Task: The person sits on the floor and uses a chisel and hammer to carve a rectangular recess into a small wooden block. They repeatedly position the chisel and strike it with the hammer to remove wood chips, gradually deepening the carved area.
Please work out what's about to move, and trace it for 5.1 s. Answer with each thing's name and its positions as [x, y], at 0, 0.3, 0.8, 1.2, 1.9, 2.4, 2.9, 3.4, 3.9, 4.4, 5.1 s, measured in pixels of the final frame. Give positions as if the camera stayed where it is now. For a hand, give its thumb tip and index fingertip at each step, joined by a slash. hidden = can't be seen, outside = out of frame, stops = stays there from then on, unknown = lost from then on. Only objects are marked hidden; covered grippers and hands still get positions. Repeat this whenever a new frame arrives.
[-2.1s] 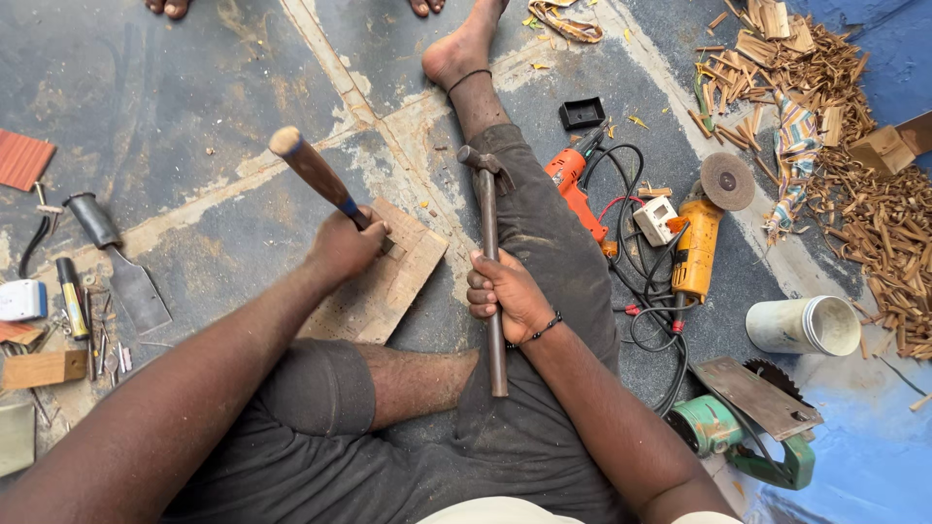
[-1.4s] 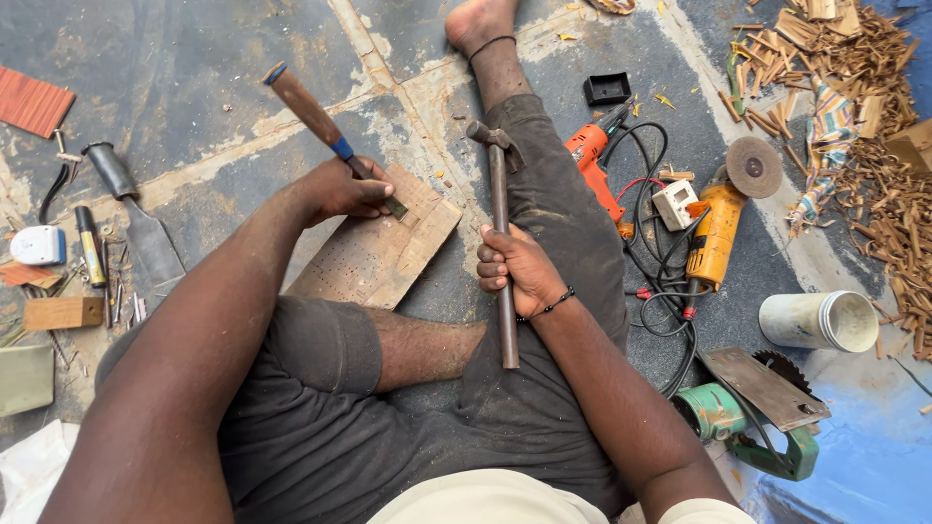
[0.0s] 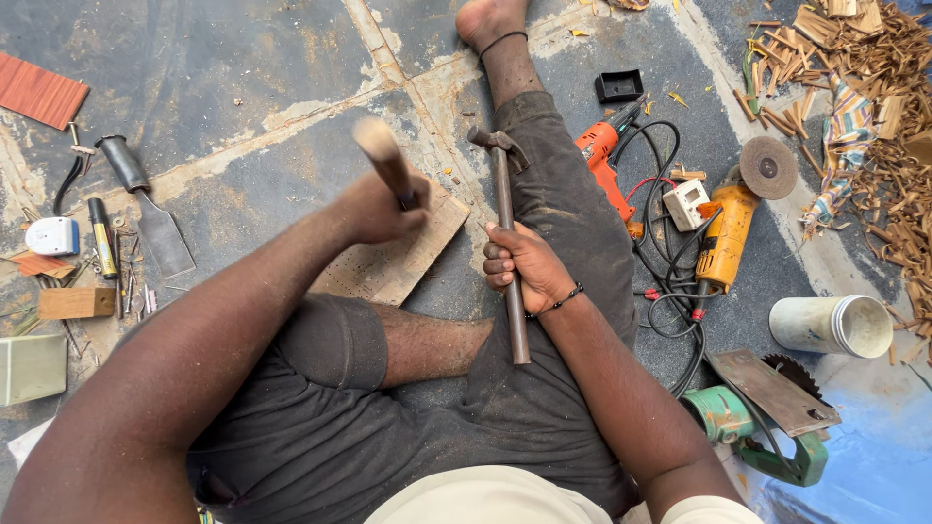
wooden-handled chisel with blue band: [396, 172] [362, 133] [366, 144] [378, 151] [372, 157] [374, 157] [385, 159] [396, 158] [420, 182] [433, 187] [419, 174]
claw hammer: [507, 226] [506, 230] [505, 229] [504, 228] [504, 227] [502, 227] [566, 187] [711, 132] [884, 162] [681, 142] [541, 205]
left hand: [423, 217]/[417, 222] [399, 185]/[394, 189] [414, 192]/[412, 194] [400, 205]/[399, 199] [409, 213]/[408, 206] [409, 214]/[411, 206] [413, 216]/[414, 208] [413, 215]/[411, 206] [411, 214]/[412, 207] [409, 216]/[423, 207] [424, 209]/[409, 203]
right hand: [489, 225]/[495, 229] [489, 227]/[494, 231] [487, 226]/[493, 230] [486, 225]/[492, 229] [486, 226]/[494, 231] [486, 226]/[495, 230] [532, 226]/[532, 232] [607, 205]/[617, 208] [746, 185]/[740, 182] [638, 205]/[647, 225] [514, 235]/[521, 237]

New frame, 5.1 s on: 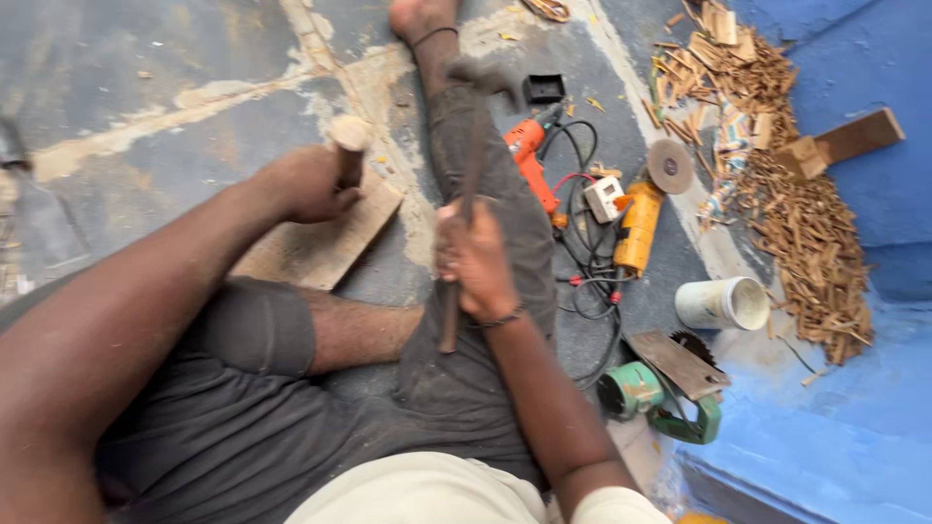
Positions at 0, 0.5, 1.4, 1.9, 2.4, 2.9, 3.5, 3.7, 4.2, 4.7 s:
wooden-handled chisel with blue band: [349, 163] [299, 138] [311, 136] [325, 134] [332, 141] [277, 125] [286, 104] [294, 107] [331, 142] [312, 125]
claw hammer: [469, 189] [456, 216] [450, 221] [619, 117] [474, 125] [451, 191] [448, 188] [453, 192] stops
left hand: [355, 198]/[339, 192] [346, 180]/[349, 187] [354, 183]/[350, 187] [354, 183]/[351, 190] [353, 187]/[350, 184] [330, 166]/[324, 175] [340, 137]/[351, 157] [345, 142]/[338, 157] [366, 185]/[367, 184] [349, 170]/[339, 177]
right hand: [444, 217]/[451, 220] [446, 226]/[451, 233] [435, 234]/[442, 238] [674, 102]/[621, 138] [459, 168]/[478, 172] [440, 202]/[447, 210] [442, 193]/[447, 204] [446, 197]/[450, 207] stops

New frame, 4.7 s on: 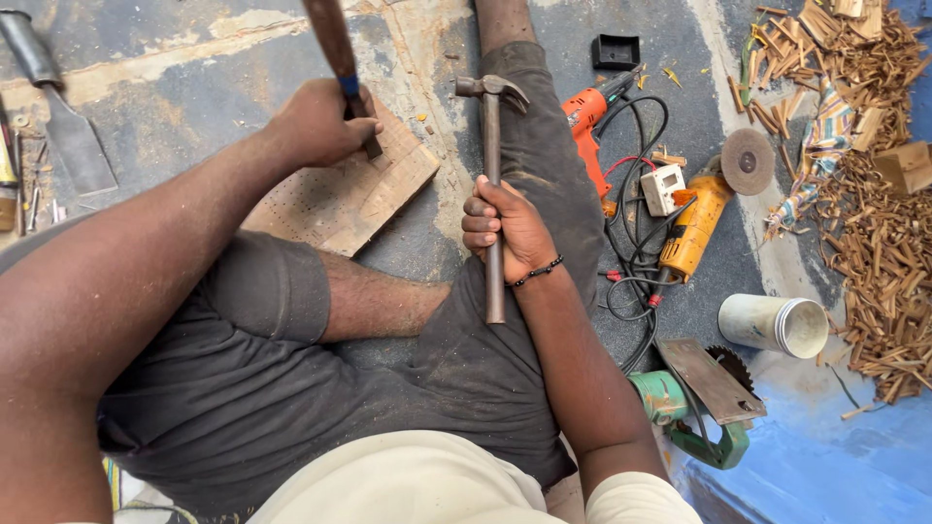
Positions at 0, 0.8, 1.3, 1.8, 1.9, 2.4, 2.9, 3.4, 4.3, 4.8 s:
wooden-handled chisel with blue band: [342, 70] [276, 23] [329, 94] [366, 108] [363, 88] [323, 136] [306, 159] [310, 167] [337, 142] [333, 138]
claw hammer: [492, 180] [520, 170] [515, 166] [514, 166] [514, 165] [516, 156] [511, 152] [500, 162] [453, 98] [513, 51]
left hand: [378, 128]/[366, 133] [292, 60]/[282, 55] [355, 107]/[368, 108] [370, 149]/[375, 143] [376, 137]/[377, 136] [374, 156]/[376, 147] [361, 164]/[373, 147] [365, 171]/[369, 145] [367, 158]/[363, 150] [363, 154]/[363, 142]
right hand: [484, 178]/[490, 193] [554, 165]/[515, 183] [540, 162]/[508, 177] [532, 160]/[507, 178] [532, 158]/[506, 176] [533, 152]/[509, 166] [522, 148]/[503, 163] [501, 158]/[493, 172] [471, 130]/[498, 133] [460, 67]/[488, 89]

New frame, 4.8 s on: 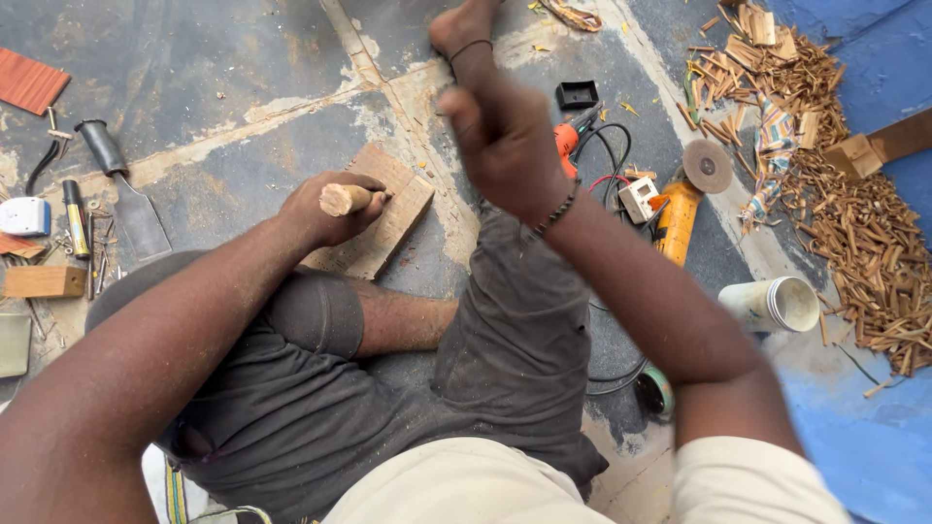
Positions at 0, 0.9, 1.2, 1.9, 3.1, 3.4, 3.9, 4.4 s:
wooden-handled chisel with blue band: [355, 198] [353, 210] [360, 205] [377, 193] [385, 145] [399, 145] [408, 153] [414, 159]
claw hammer: [488, 95] [444, 104] [413, 184] [484, 237] [452, 233] [453, 237] stops
left hand: [382, 206]/[380, 198] [378, 211]/[387, 200] [374, 205]/[382, 201] [394, 196]/[400, 188] [387, 191]/[388, 185] [388, 194]/[394, 188] [389, 198]/[397, 194] [393, 200]/[396, 196]
right hand: [452, 111]/[474, 124] [453, 157]/[479, 155] [457, 168]/[470, 161] [465, 249]/[468, 259] [444, 239]/[445, 253] [446, 241]/[445, 256] stops

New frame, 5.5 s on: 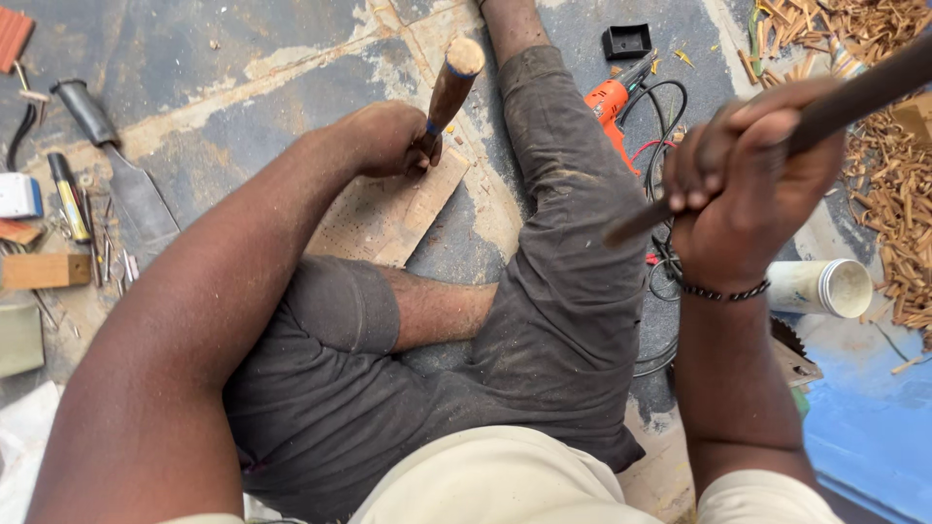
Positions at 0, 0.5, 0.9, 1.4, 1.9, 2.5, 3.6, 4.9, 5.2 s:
wooden-handled chisel with blue band: [443, 109] [445, 108] [438, 106] [446, 118] [447, 119] [446, 109] [425, 132] [446, 97] [441, 82]
claw hammer: [815, 119] [798, 152] [827, 189] [821, 196] [819, 114] [579, 149] [517, 204] [576, 165] [543, 190]
left hand: [422, 164]/[430, 164] [418, 162]/[430, 161] [418, 159]/[428, 162] [425, 167]/[434, 163] [424, 167]/[434, 161] [420, 159]/[431, 155] [424, 174]/[419, 162] [444, 147]/[432, 128] [449, 140]/[425, 125]
right hand: [788, 128]/[741, 130] [776, 167]/[729, 163] [858, 188]/[795, 184] [883, 176]/[801, 176] [805, 86]/[773, 106] [544, 184]/[549, 190] [503, 211]/[510, 220] [548, 200]/[543, 189] [546, 192]/[528, 192]

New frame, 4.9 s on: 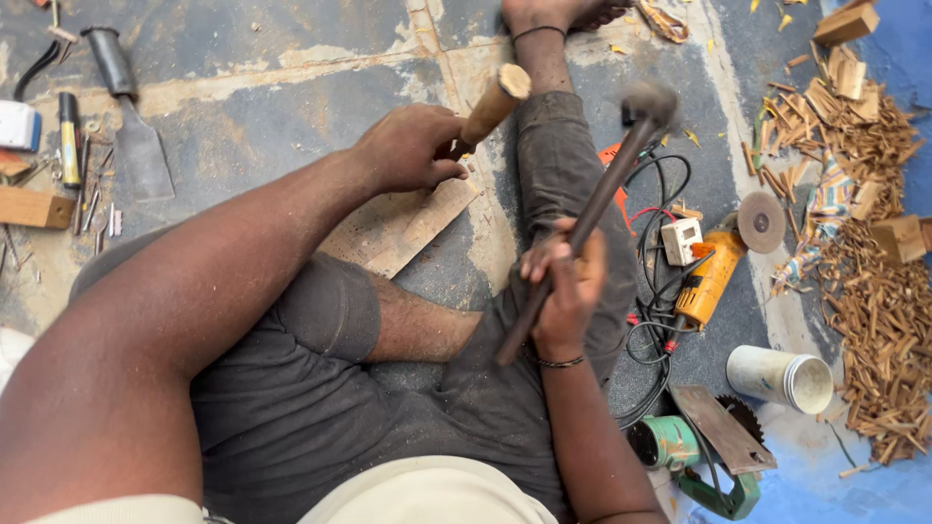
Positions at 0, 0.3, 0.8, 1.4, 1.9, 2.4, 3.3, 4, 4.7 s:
wooden-handled chisel with blue band: [478, 127] [476, 112] [482, 119] [493, 112] stops
claw hammer: [590, 215] [553, 232] [578, 222] [670, 179] [659, 100] [674, 110] [648, 84] [663, 89] [662, 96]
right hand: [558, 243]/[554, 231] [556, 235]/[539, 231] [563, 234]/[547, 232] [641, 190]/[632, 179] [640, 123]/[652, 99] [651, 107]/[661, 80] [645, 113]/[659, 79] [653, 123]/[661, 94] [643, 120]/[645, 101]

